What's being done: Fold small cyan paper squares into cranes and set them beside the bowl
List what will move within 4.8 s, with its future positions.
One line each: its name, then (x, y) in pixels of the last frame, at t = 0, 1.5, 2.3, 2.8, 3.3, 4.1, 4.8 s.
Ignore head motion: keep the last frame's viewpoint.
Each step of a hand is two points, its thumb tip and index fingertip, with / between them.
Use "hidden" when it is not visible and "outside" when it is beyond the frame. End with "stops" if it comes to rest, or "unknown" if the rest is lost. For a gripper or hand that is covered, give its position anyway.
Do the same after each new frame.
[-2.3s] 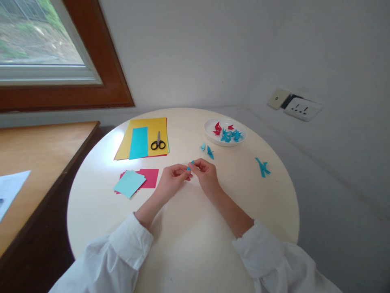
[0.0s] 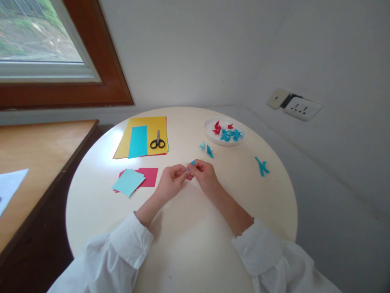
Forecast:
left hand: (192, 171)/(191, 177) (187, 166)/(180, 162) (187, 169)/(183, 164) (185, 171)/(185, 168) (183, 170)/(184, 167) (187, 167)/(182, 164) (187, 167)/(181, 164)
right hand: (187, 165)/(193, 173) (185, 166)/(186, 165) stops

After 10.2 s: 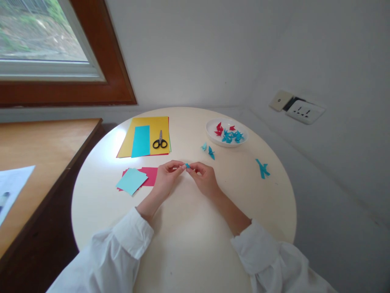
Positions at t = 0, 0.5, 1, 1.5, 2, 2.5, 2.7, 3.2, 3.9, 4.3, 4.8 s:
right hand: (187, 169)/(186, 170) (184, 173)/(184, 165) (189, 166)/(187, 165) (189, 167)/(189, 160) (189, 170)/(187, 169) (188, 170)/(185, 168) (188, 170)/(186, 168) (188, 168)/(186, 168) (189, 166)/(188, 164) stops

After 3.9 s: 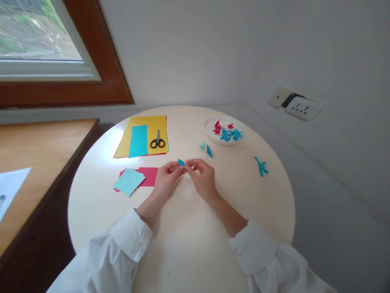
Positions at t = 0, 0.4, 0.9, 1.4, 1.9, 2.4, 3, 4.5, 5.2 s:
right hand: (187, 165)/(186, 164) (185, 167)/(186, 163) (185, 167)/(188, 164) (184, 168)/(186, 164) (185, 167)/(184, 163) (189, 166)/(185, 162) (189, 167)/(184, 164) (190, 167)/(188, 171) (190, 168)/(188, 171)

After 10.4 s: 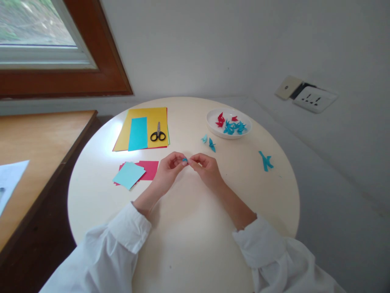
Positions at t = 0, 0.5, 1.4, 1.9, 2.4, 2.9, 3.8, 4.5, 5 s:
left hand: (189, 162)/(186, 161) (189, 163)/(188, 160) (188, 160)/(186, 160) (183, 157)/(180, 157) (186, 160)/(183, 161) (183, 156)/(184, 158) (185, 158)/(185, 161) (185, 156)/(180, 165) (184, 160)/(181, 171)

